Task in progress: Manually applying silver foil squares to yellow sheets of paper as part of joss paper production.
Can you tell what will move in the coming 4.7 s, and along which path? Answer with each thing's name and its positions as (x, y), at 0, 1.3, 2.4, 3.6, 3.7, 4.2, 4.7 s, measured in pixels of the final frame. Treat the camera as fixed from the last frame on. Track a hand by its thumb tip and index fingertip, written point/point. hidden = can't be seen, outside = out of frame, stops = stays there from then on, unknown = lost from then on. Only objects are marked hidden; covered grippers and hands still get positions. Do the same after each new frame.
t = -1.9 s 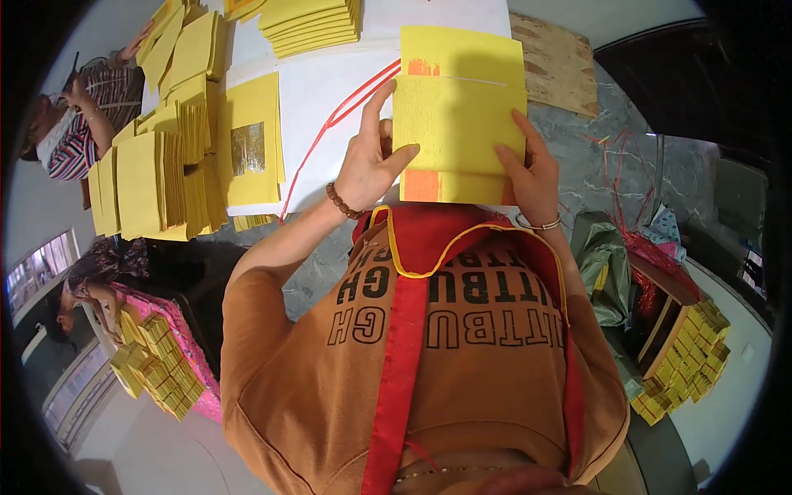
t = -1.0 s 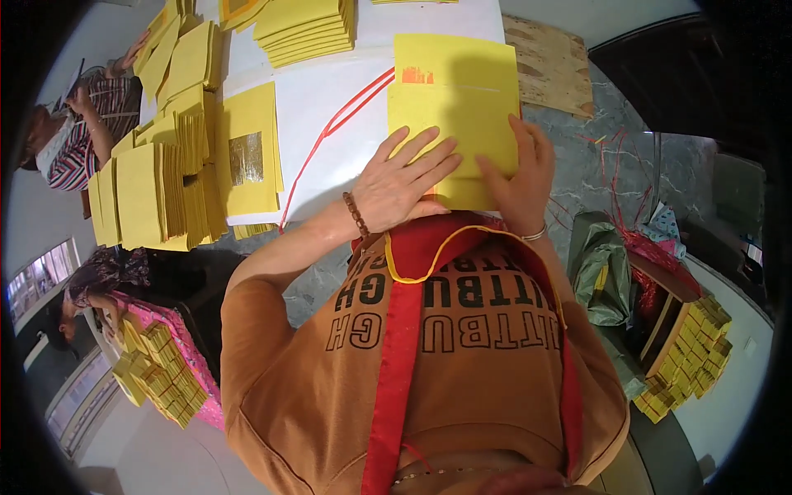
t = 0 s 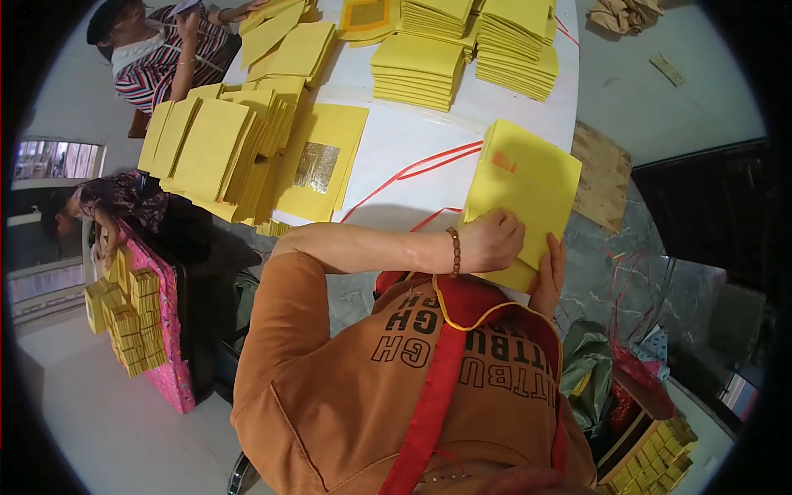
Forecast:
yellow joss paper bundle with silver foil: (517, 210) (425, 60) stops
yellow joss paper bundle with silver foil: hidden (519, 216) (519, 216) (518, 207) (519, 206) (521, 197) (522, 195)
left hand: (501, 245)/(508, 230) (398, 80)/(428, 64) (412, 89)/(429, 56) (477, 260)/(483, 249) (478, 251)/(482, 241) (480, 230)/(480, 225) (476, 223)/(477, 228)
right hand: (550, 256)/(551, 235) (557, 254)/(557, 242) (555, 249)/(555, 235) (567, 238)/(547, 232) stops

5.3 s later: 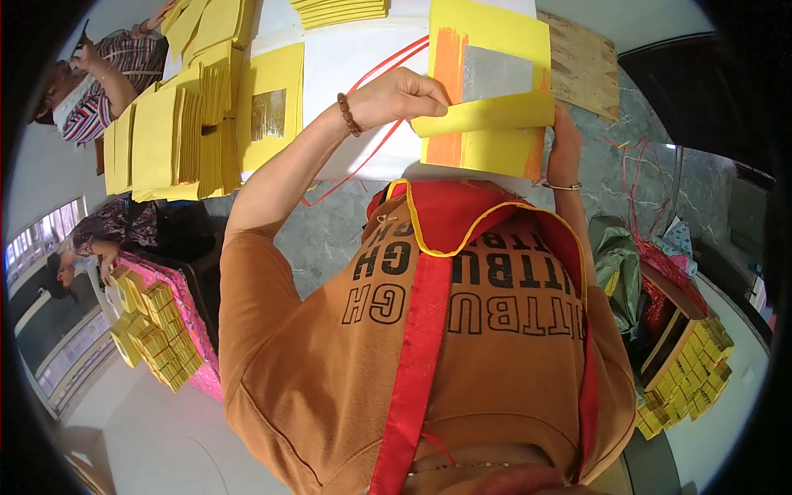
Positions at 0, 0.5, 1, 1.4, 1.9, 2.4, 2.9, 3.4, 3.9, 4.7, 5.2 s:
yellow joss paper bundle with silver foil: (491, 77) (492, 76) (489, 119) (489, 97) (489, 97) (490, 98) (488, 94) (492, 95) (491, 96) outside outside
left hand: (441, 110)/(443, 119) (439, 133)/(462, 87) (436, 146)/(444, 132) (440, 96)/(440, 85) (441, 91)/(437, 46) (474, 127)/(490, 85) (473, 160)/(487, 115) (475, 151)/(489, 106) (484, 141)/(499, 111) outside outside
right hand: (555, 113)/(541, 100) (532, 120)/(532, 103) (532, 170)/(529, 163) (540, 125)/(548, 104) (530, 122)/(536, 109) (520, 124)/(531, 115) (475, 160)/(482, 116) (480, 183)/(495, 139) (530, 151)/(530, 127) (534, 130)/(533, 118) (529, 129)/(527, 117)

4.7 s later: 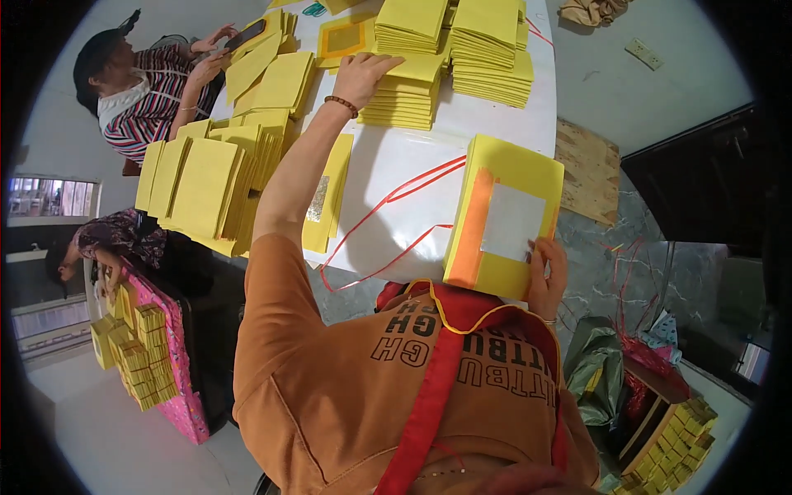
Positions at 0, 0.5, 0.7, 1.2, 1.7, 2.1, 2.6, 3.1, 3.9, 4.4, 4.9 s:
red plastic string: (386, 199) (386, 199) (386, 199) (386, 199) (386, 199) (386, 199) (386, 199) (386, 199) (386, 199) (386, 199) (445, 224)
left hand: (377, 73)/(401, 59) (378, 90)/(400, 72) (383, 100)/(402, 72) (387, 99)/(409, 68) (386, 94)/(409, 85) (386, 95)/(412, 95) (396, 101)/(413, 98) (396, 116)/(408, 103) (395, 118)/(407, 108) (421, 162)/(438, 145) (439, 255)/(449, 229)

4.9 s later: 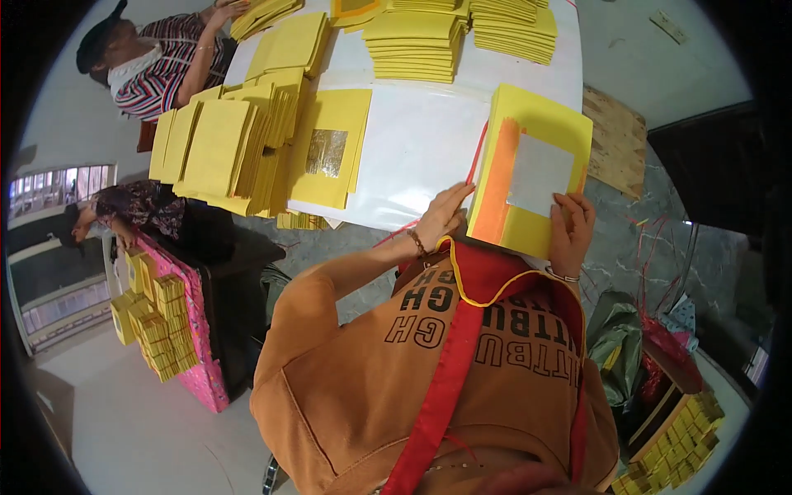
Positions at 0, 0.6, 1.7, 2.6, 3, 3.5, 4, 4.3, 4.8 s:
yellow joss paper bundle with silver foil: (535, 174) (535, 174) (535, 174) (522, 196) (523, 201) (520, 198) (525, 197) (528, 202) (529, 205)
thick stack of yellow joss paper: (527, 174) (527, 174) (527, 174) (520, 198) (521, 203) (519, 201) (523, 200) (526, 207) (526, 220)
red plastic string: (469, 181) (423, 167) (471, 133) (427, 161) (427, 161) (438, 227) (465, 152) (442, 191) (442, 191)
left hand: (463, 212)/(473, 185) (374, 140)/(380, 125) (475, 176)/(482, 153) (465, 186)/(483, 189) (473, 191)/(475, 180) (462, 148)/(469, 142) (451, 152)/(456, 142) (471, 176)/(485, 159) (472, 254)/(485, 232)
right hand: (556, 209)/(557, 199) (559, 207)/(560, 196) (584, 203)/(590, 180) (569, 220)/(553, 201) (572, 224)/(554, 203) (579, 224)/(559, 201) (601, 233)/(593, 203) unknown

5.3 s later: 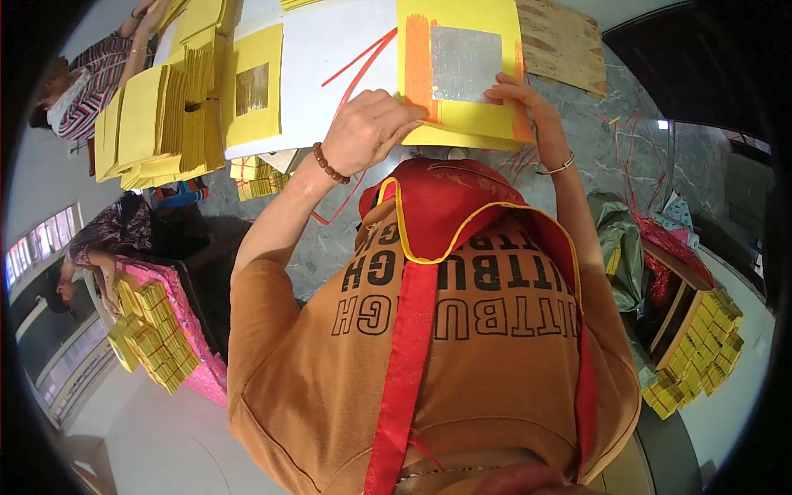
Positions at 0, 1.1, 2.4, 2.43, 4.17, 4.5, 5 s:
yellow joss paper bundle with silver foil: (462, 67) (460, 66) (459, 64) (459, 64) (462, 61) (462, 60) (465, 105)
left hand: (412, 125)/(419, 113) (415, 144)/(419, 136) (419, 112)/(420, 107) (419, 111)/(419, 107) (436, 132)/(432, 74) (428, 114)/(428, 61) (416, 140)/(442, 124)
right hand: (524, 101)/(495, 93) (501, 143)/(497, 109) (528, 117)/(498, 101) (530, 117)/(498, 101) (505, 117)/(502, 101) (506, 115)/(504, 96) (503, 139)/(498, 121)

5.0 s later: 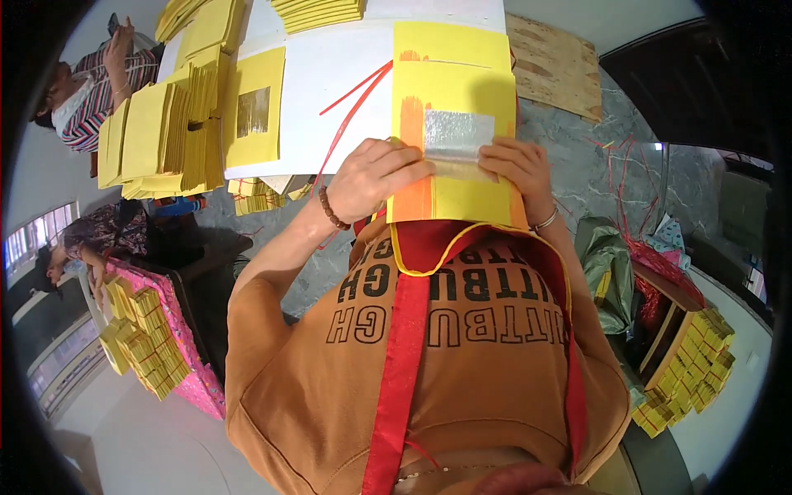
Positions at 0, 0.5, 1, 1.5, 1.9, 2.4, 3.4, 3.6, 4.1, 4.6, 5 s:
yellow joss paper bundle with silver foil: (455, 142) (462, 124) (479, 126) (461, 105) (482, 91) (500, 83) (458, 137) (458, 127) (460, 105) stops
left hand: (407, 177)/(432, 164) (413, 132)/(416, 125) (453, 184)/(468, 168) (409, 92)/(328, 11) (406, 83)/(403, 46) (413, 68)/(412, 44) (399, 155)/(441, 148) (408, 158)/(435, 147) (415, 124)/(410, 99) (406, 115)/(393, 63) (411, 105)/(405, 64)
right hand: (491, 176)/(487, 159) (493, 156)/(506, 125) (532, 169)/(524, 140) (521, 147)/(517, 124) (531, 144)/(537, 123) (546, 131)/(546, 118) (498, 157)/(500, 141) (491, 164)/(488, 149) (503, 136)/(513, 102) (499, 131)/(502, 109) (498, 122)/(503, 103)

